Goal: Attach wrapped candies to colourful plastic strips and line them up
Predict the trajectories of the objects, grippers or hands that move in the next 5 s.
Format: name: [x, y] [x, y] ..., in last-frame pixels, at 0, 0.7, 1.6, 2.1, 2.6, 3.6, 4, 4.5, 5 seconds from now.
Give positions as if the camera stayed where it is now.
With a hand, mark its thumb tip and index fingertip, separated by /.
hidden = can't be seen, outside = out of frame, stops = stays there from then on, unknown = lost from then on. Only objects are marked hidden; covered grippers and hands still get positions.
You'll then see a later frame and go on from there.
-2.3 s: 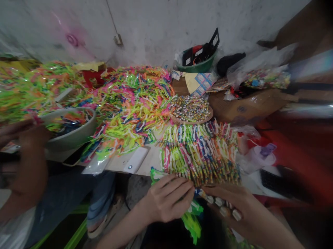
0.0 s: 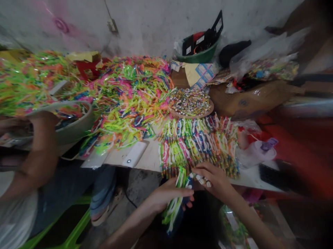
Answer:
bunch of green and blue plastic strips: [177, 199] [176, 204] [174, 205] [170, 200] [180, 178] [180, 195] [183, 194] [181, 196] [179, 198]
handful of wrapped candies: [201, 180] [201, 181] [201, 188] [209, 180] [201, 181] [201, 195] [202, 190] [239, 159] [234, 163]
blue and white plastic strip: hidden hidden [179, 208] [182, 195] [186, 180] [172, 177] [176, 171] [233, 148] [224, 150]
left hand: [195, 192]/[192, 190] [194, 195]/[190, 199] [192, 197]/[188, 201] [180, 190]/[183, 199] [178, 180]/[189, 167] [182, 190]/[187, 187] [183, 189]/[192, 186] unknown
right hand: [201, 176]/[192, 170] [199, 179]/[192, 170] [201, 183]/[192, 174] [211, 174]/[199, 170] [206, 176]/[197, 174] [204, 198]/[193, 196] [195, 197]/[194, 196] [233, 155]/[232, 159] [227, 161]/[224, 159]

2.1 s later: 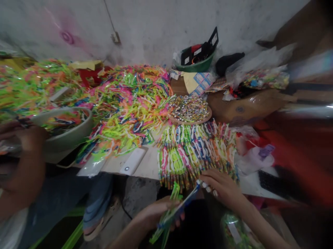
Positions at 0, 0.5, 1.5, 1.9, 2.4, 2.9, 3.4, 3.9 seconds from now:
bunch of green and blue plastic strips: [169, 211] [179, 187] [179, 205] [182, 205] [180, 207] [178, 209] [184, 201] [173, 204]
handful of wrapped candies: [209, 189] [200, 190] [201, 205] [202, 200] [239, 166] [233, 171] [210, 181] [209, 186]
blue and white plastic strip: [181, 205] [186, 189] [171, 186] [175, 180] [232, 154] [223, 157] hidden hidden
green and white plastic strip: hidden hidden hidden hidden hidden hidden [183, 208] [171, 211]
left hand: [180, 200]/[182, 210] [178, 190]/[188, 175] [181, 199]/[187, 197] [182, 198]/[192, 196] unknown
right hand: [211, 182]/[199, 178] [206, 185]/[197, 183] [204, 208]/[193, 207] [195, 207]/[194, 206] [232, 162]/[232, 167] [226, 169]/[223, 166] [206, 176]/[198, 172] [203, 187]/[196, 185]

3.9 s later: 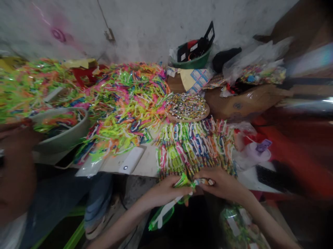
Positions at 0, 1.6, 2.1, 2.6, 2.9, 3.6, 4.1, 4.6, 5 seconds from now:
bunch of green and blue plastic strips: [171, 201] hidden hidden hidden [170, 184] [170, 182] [168, 182] [169, 188] [175, 192]
handful of wrapped candies: [206, 182] hidden hidden hidden [187, 175] [200, 180] [197, 184] [194, 193] [199, 185]
green and white plastic strip: [169, 207] hidden [208, 127] hidden hidden hidden hidden hidden hidden

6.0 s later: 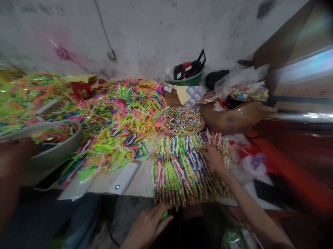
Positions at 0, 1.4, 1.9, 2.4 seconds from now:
bunch of green and blue plastic strips: [164, 214] [162, 200] [160, 204] [164, 200]
handful of wrapped candies: hidden [190, 200] [185, 210] [183, 206]
left hand: [170, 218]/[171, 211] [174, 196]/[177, 187] [178, 204]/[177, 194] [176, 199]/[175, 197]
right hand: [199, 149]/[203, 150] [189, 198]/[180, 188] [191, 204]/[180, 194] [183, 204]/[181, 202]

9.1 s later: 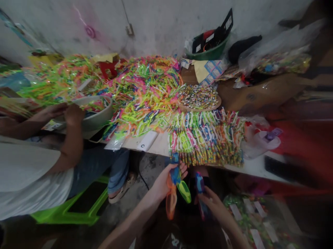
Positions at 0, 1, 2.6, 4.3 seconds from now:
bunch of blue, orange and lime plastic strips: [178, 187] [177, 195] [171, 189] [186, 176]
left hand: [177, 165]/[179, 163] [181, 193]/[180, 177] unknown
right hand: [199, 193]/[195, 193] [176, 211]/[173, 201] [172, 203]/[168, 192] [188, 176]/[182, 182]

